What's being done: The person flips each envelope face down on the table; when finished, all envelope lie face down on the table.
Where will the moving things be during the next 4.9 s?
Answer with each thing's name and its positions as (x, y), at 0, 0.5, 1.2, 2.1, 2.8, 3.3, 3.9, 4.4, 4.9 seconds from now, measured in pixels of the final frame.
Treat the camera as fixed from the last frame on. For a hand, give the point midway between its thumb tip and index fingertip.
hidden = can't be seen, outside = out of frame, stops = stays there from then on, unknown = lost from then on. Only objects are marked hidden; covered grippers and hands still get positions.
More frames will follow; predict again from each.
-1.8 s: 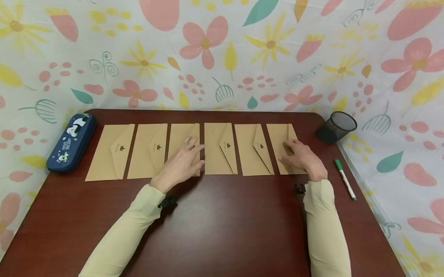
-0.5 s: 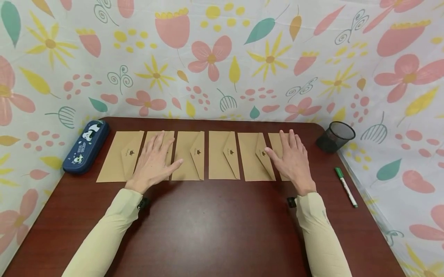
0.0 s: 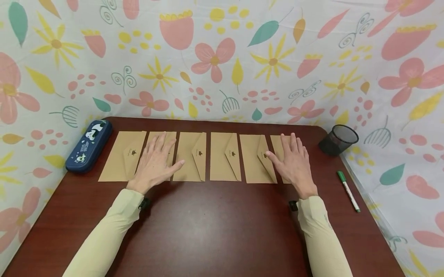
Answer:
brown paper envelope: (289, 159) (289, 159) (289, 159) (289, 159) (289, 159) (291, 158) (294, 159) (298, 159) (298, 158)
left hand: (186, 150) (187, 151) (194, 151) (235, 160) (271, 172) (289, 178) (294, 175) (300, 170) (300, 169)

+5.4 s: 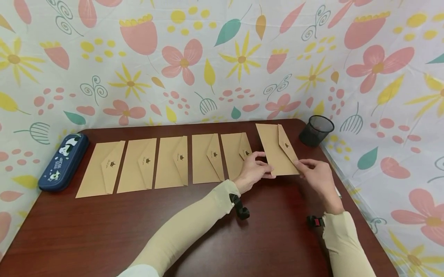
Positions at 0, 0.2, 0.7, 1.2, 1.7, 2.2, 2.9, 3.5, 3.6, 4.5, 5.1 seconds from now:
brown paper envelope: (278, 149) (280, 148) (281, 148) (275, 144) (275, 141) (276, 145) (274, 153) stops
left hand: (279, 162) (279, 162) (288, 163) (294, 157) (284, 158) (279, 160) (274, 169) (270, 159) (270, 158) (258, 160) (248, 161)
right hand: (303, 162) (305, 160) (303, 158) (291, 160) (284, 164) (298, 159) (295, 164) (297, 169) (297, 169) (266, 169) (264, 175)

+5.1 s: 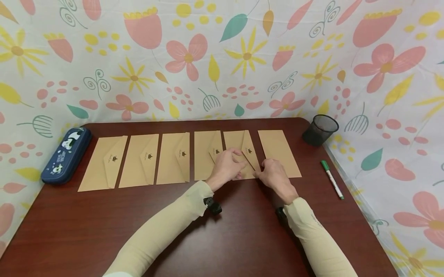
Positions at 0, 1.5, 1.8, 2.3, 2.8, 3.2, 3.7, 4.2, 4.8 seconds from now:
brown paper envelope: (242, 155) (248, 151) (249, 152) (249, 151) (250, 151) (253, 150) (250, 150) (240, 143) (246, 146)
left hand: (251, 160) (244, 160) (246, 160) (247, 158) (246, 159) (248, 162) (260, 156) (256, 158) (249, 156)
right hand: (266, 174) (277, 171) (279, 172) (274, 166) (273, 163) (273, 162) (266, 161) (256, 166) (265, 160)

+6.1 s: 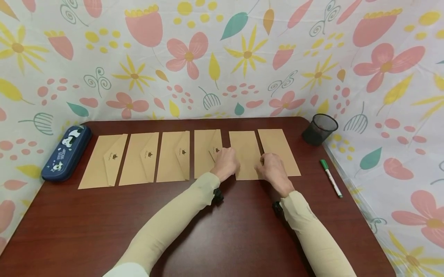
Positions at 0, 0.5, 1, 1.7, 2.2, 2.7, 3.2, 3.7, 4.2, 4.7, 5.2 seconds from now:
brown paper envelope: (210, 154) (210, 154) (210, 154) (209, 153) (212, 153) (213, 149) (213, 148) stops
left hand: (239, 162) (239, 152) (223, 150) (211, 153) (206, 154) (208, 155) (209, 154) (210, 157) (215, 156) (222, 149) (214, 151)
right hand: (266, 167) (249, 162) (231, 169) (233, 169) (238, 167) (239, 165) (232, 162) (233, 159) (232, 157) (220, 163) (221, 161)

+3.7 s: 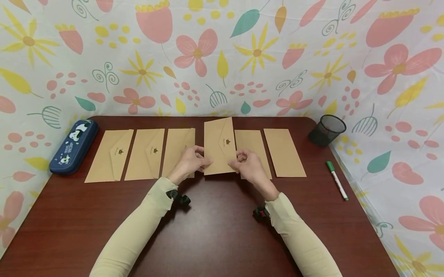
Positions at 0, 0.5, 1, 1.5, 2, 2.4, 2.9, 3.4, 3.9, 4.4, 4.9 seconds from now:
left hand: (216, 155) (221, 155) (228, 148) (220, 150) (217, 152) (214, 158) (213, 165) (212, 159) (197, 146) (182, 147) (173, 149)
right hand: (239, 158) (238, 156) (226, 161) (227, 160) (235, 158) (235, 163) (234, 170) (229, 164) (202, 168) (198, 171) (207, 170)

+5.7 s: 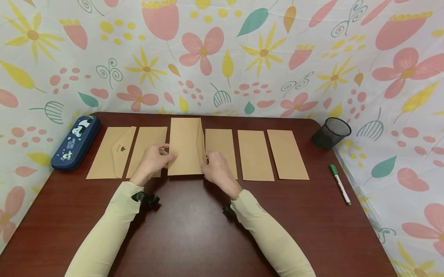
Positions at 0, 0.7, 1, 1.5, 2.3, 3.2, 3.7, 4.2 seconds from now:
left hand: (181, 150) (181, 149) (184, 150) (188, 153) (183, 149) (179, 156) (181, 155) (178, 160)
right hand: (211, 161) (206, 155) (206, 155) (203, 155) (188, 152) (201, 153) (202, 164) (202, 168)

